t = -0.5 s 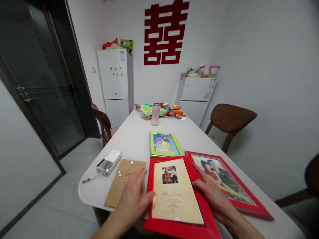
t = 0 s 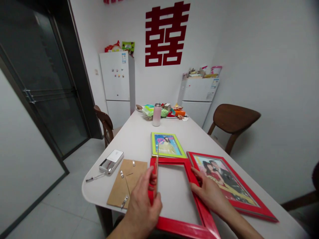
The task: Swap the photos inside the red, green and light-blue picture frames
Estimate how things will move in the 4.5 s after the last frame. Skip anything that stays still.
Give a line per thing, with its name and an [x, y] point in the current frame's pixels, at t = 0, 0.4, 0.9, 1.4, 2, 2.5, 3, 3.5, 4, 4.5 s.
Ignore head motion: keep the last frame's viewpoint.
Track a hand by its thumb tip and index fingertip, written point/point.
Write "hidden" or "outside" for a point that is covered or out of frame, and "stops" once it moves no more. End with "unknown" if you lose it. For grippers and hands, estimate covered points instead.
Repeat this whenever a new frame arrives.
purple wedding photo with cream back: [156, 181] [145, 187] [146, 188] [145, 186] [165, 179] [177, 190] [173, 190] [170, 190] [173, 191] hidden
brown backing board with stand: [128, 183] [128, 183] [128, 183] [128, 183] [128, 183] [128, 183] [128, 183] [132, 186] [131, 182] [172, 191]
left hand: [155, 194]/[152, 167] [129, 194]/[126, 176] [129, 196]/[129, 180] [148, 216]/[153, 187] [159, 185]/[156, 172] [161, 210]/[159, 184] [166, 219]/[164, 193] [120, 216]/[125, 186] [120, 209]/[124, 185] [167, 230]/[163, 198]
right hand: [192, 181]/[190, 167] [191, 185]/[186, 175] [188, 184]/[185, 177] [156, 181]/[150, 174] [177, 174]/[171, 168] [184, 177]/[177, 169] [183, 177]/[182, 177] [159, 189]/[157, 178] [143, 206]/[137, 182] [193, 219]/[183, 198]

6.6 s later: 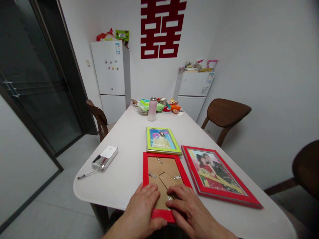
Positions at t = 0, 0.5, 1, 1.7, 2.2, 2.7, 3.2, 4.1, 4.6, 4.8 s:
red picture frame: [167, 184] [167, 185] [167, 185] [170, 185] [175, 177] [206, 163] [218, 166] stops
purple wedding photo with cream back: hidden hidden hidden hidden hidden [206, 164] [217, 164] stops
brown backing board with stand: [166, 183] [165, 185] [165, 185] [168, 184] [176, 176] hidden hidden hidden hidden hidden
green picture frame: [163, 140] [163, 140] [163, 140] [163, 140] [163, 140] [163, 140] [163, 140] [163, 143] [159, 154] [170, 157]
blue photo of woman in yellow dress, cream back: [162, 139] [162, 139] [162, 139] [162, 139] [162, 139] [162, 139] [162, 139] [163, 142] [158, 153] hidden
left hand: [166, 226]/[161, 194] [166, 228]/[164, 193] [166, 229]/[161, 195] [177, 233]/[174, 202] [178, 221]/[180, 205] [204, 179]/[180, 154] [207, 183]/[201, 167] [164, 154]/[165, 150] [172, 162]/[165, 150] [167, 158]/[158, 143]
right hand: [175, 209]/[165, 207] [153, 173]/[151, 176] [155, 168]/[153, 168] [169, 161]/[167, 162] [189, 180]/[180, 176] [222, 167]/[212, 161] [230, 159]/[227, 159] [173, 153]/[170, 156] [186, 160]/[184, 150] [196, 182]/[191, 162]

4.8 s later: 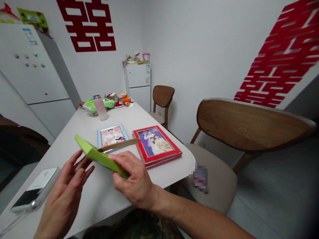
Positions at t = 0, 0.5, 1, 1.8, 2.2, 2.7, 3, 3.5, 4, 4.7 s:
green picture frame: [103, 157] [113, 178] [116, 181] [120, 181] [119, 181] [117, 182] [118, 181] [117, 180] [118, 182] [123, 183]
light brown backing board with long stand: [115, 147] [114, 176] [116, 178] [117, 180] [115, 180] [113, 180] [116, 178] [114, 179] [115, 182] [119, 182]
left hand: [82, 165]/[82, 150] [98, 196]/[89, 179] [96, 202]/[91, 186] [94, 207]/[93, 184] [93, 207]/[93, 184] [95, 203]/[94, 183] [97, 200]/[94, 183] [95, 204]/[93, 183] [98, 202]/[93, 184] [105, 201]/[99, 185]
right hand: [117, 172]/[106, 157] [111, 216]/[105, 210] [111, 220]/[106, 214] [129, 170]/[128, 173] [121, 177]/[117, 178] [114, 203]/[109, 205] [103, 198]/[102, 189] [99, 184]/[102, 181] [119, 186]/[115, 178] [126, 185]/[120, 178]

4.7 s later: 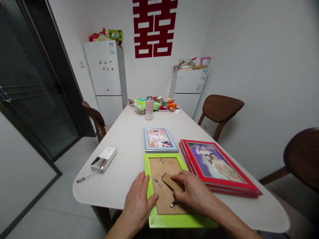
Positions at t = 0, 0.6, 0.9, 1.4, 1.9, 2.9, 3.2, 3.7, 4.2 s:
light brown backing board with long stand: [170, 184] [170, 183] [171, 182] [171, 185] [170, 185] [136, 180] [116, 180] [123, 181] [114, 172]
left hand: [155, 194]/[148, 177] [149, 190]/[148, 177] [149, 190]/[149, 177] [149, 190]/[149, 177] [149, 190]/[149, 177] [131, 172]/[134, 170] [113, 173]/[116, 171] [112, 173]/[111, 162] [170, 228]/[157, 188]
right hand: [178, 190]/[170, 180] [176, 191]/[168, 182] [177, 188]/[169, 180] [167, 164]/[165, 166] [164, 169]/[162, 164] [176, 178]/[172, 172] [174, 193]/[170, 180] [175, 207]/[178, 208] [184, 187]/[182, 176]

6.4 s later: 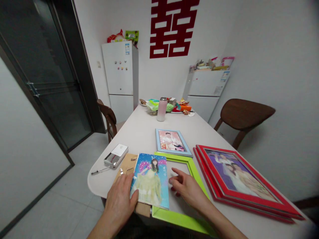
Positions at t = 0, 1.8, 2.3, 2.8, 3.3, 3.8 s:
blue photo of woman in yellow dress, cream back: [151, 179] [180, 186] [179, 186] stops
light brown backing board with long stand: [126, 170] [126, 170] [126, 170] [132, 178] [132, 178] [175, 181]
right hand: [171, 177]/[171, 167] [189, 169]/[183, 163] [186, 172]/[188, 171] [138, 201]/[140, 180] [141, 200]/[139, 176] [195, 208]/[183, 188]

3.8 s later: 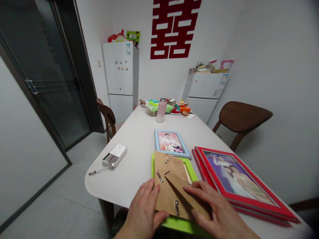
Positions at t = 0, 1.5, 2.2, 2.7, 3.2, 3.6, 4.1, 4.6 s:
left hand: [162, 213]/[159, 187] [177, 233]/[170, 198] [176, 234]/[171, 199] [177, 234]/[172, 203] [176, 235]/[170, 208] [173, 235]/[168, 210] [170, 237]/[167, 208] outside/[181, 208]
right hand: [194, 210]/[182, 189] [192, 188]/[186, 183] [189, 213]/[175, 213] [164, 182]/[160, 184] [169, 170]/[165, 168] [167, 160]/[168, 163] [167, 160]/[167, 161] [179, 159]/[178, 161]

